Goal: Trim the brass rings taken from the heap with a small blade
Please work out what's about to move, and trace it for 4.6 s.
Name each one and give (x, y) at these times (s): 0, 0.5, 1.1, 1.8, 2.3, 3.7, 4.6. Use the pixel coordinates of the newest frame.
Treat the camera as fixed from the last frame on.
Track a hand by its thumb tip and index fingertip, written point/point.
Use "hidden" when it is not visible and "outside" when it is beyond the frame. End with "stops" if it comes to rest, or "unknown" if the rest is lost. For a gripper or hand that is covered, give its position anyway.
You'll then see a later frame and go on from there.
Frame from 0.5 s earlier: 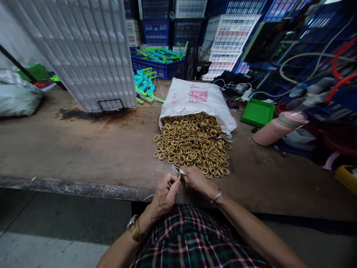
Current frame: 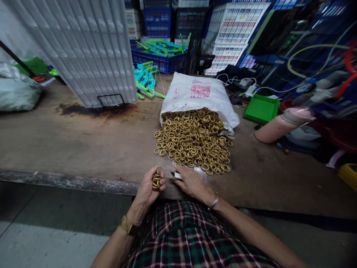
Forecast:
small blade with white handle: (177, 176) (177, 175) (184, 165) (180, 168) (176, 175) (165, 165) (177, 171)
handful of brass rings: (156, 181) (153, 182) (161, 178) (169, 188) (168, 188) (150, 188) (156, 186)
left hand: (158, 166)/(158, 172) (157, 169)/(158, 171) (171, 173)/(171, 169) (173, 172)/(174, 177) (172, 172)/(171, 176) (153, 174)/(152, 176) (158, 173)/(158, 178)
right hand: (175, 178)/(176, 173) (178, 177)/(176, 175) (174, 169)/(176, 169) (171, 170)/(174, 177) (180, 178)/(175, 179) (171, 165)/(168, 164) (170, 170)/(172, 176)

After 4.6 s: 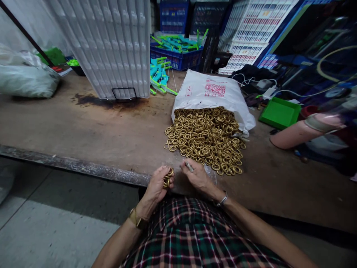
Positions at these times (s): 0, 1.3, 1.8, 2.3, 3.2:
small blade with white handle: (189, 167) (207, 179) (199, 175) (213, 172) (204, 176)
brass ring: hidden (199, 179) (202, 176) (206, 174) (198, 179)
right hand: (182, 165)/(184, 171) (204, 179)/(204, 177) (200, 180)/(200, 173) (209, 171)/(207, 171) (198, 174)/(199, 180)

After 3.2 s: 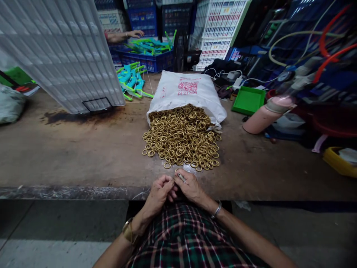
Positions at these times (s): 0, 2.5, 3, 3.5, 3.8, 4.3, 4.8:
small blade with white handle: (181, 176) hidden hidden (178, 172) (177, 171) (177, 173) (173, 181)
brass ring: (177, 171) hidden hidden (171, 177) (170, 176) (170, 182) (168, 182)

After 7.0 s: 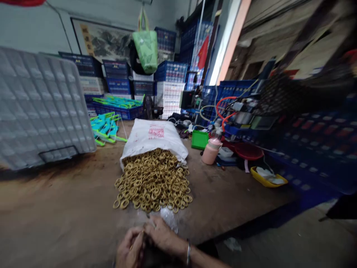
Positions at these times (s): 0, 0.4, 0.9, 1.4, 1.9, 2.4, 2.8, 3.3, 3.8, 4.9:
small blade with white handle: (151, 221) (154, 222) (151, 231) (150, 227) (158, 207) (160, 206) (154, 214) (151, 218) (153, 216) (148, 231)
handful of brass rings: hidden hidden hidden hidden (131, 261) (131, 254) (132, 240) (134, 245) (135, 250) hidden
brass ring: (145, 229) (146, 235) (143, 236) (144, 237) hidden hidden hidden hidden hidden hidden
brass ring: hidden hidden hidden hidden hidden (156, 205) (144, 224) (142, 225) (144, 227) (140, 231)
right hand: (147, 224)/(146, 229) (147, 226)/(150, 233) (154, 233)/(149, 235) (153, 234)/(150, 231) (157, 209)/(157, 202) (159, 207)/(157, 208) (146, 222)/(147, 227) (142, 223)/(147, 232) (145, 220)/(147, 230) (153, 232)/(147, 232)

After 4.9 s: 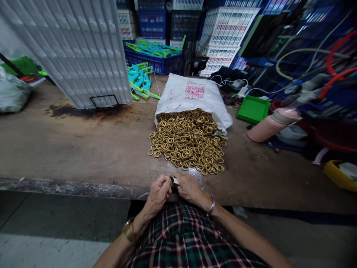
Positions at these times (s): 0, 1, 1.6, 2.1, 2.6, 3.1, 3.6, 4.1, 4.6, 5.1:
small blade with white handle: (175, 180) (189, 169) (179, 173) (179, 173) (179, 172) (180, 171) (181, 172) (180, 173) (177, 179) (174, 180)
brass ring: hidden (181, 166) (170, 176) stops
left hand: (173, 180)/(171, 187) (167, 173)/(166, 177) (169, 176)/(169, 179) (169, 177)/(169, 182) (168, 177)/(168, 182) (168, 176)/(170, 179) (169, 176)/(170, 181) (168, 177)/(168, 182) (166, 176)/(166, 181) (167, 179)/(167, 185)
right hand: (179, 183)/(174, 181) (182, 168)/(182, 171) (170, 174)/(174, 180) (171, 174)/(174, 181) (172, 173)/(174, 181) (172, 172)/(174, 177) (172, 174)/(175, 180) (172, 174)/(174, 179) (174, 178)/(172, 182) (176, 184)/(171, 184)

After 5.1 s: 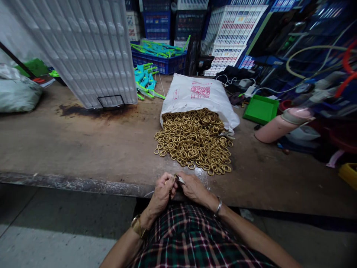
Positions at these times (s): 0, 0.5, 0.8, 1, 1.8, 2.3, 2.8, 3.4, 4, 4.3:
small blade with white handle: (180, 179) (196, 167) (195, 167) (195, 166) (192, 165) (193, 166) (193, 169) (191, 171) (189, 171) (187, 177)
handful of brass rings: (170, 191) (170, 193) (170, 192) (171, 190) (175, 191) (174, 191) (174, 186) (174, 180) (175, 192) hidden
brass ring: hidden hidden hidden hidden hidden (188, 167) (188, 171) (184, 174) (181, 176) (180, 176)
left hand: (174, 178)/(174, 184) (176, 178)/(179, 185) (176, 180)/(176, 179) (175, 178)/(176, 179) (178, 176)/(178, 183) (178, 174)/(175, 182) (185, 172)/(182, 173) (185, 175)/(185, 179) (181, 178)/(180, 182) (178, 177)/(178, 182)
right hand: (182, 184)/(177, 184) (195, 169)/(195, 168) (196, 168)/(194, 165) (196, 168)/(194, 165) (193, 167)/(193, 165) (193, 167)/(193, 166) (193, 171)/(191, 169) (185, 170)/(186, 178) (183, 174)/(183, 180) (184, 178)/(183, 183)

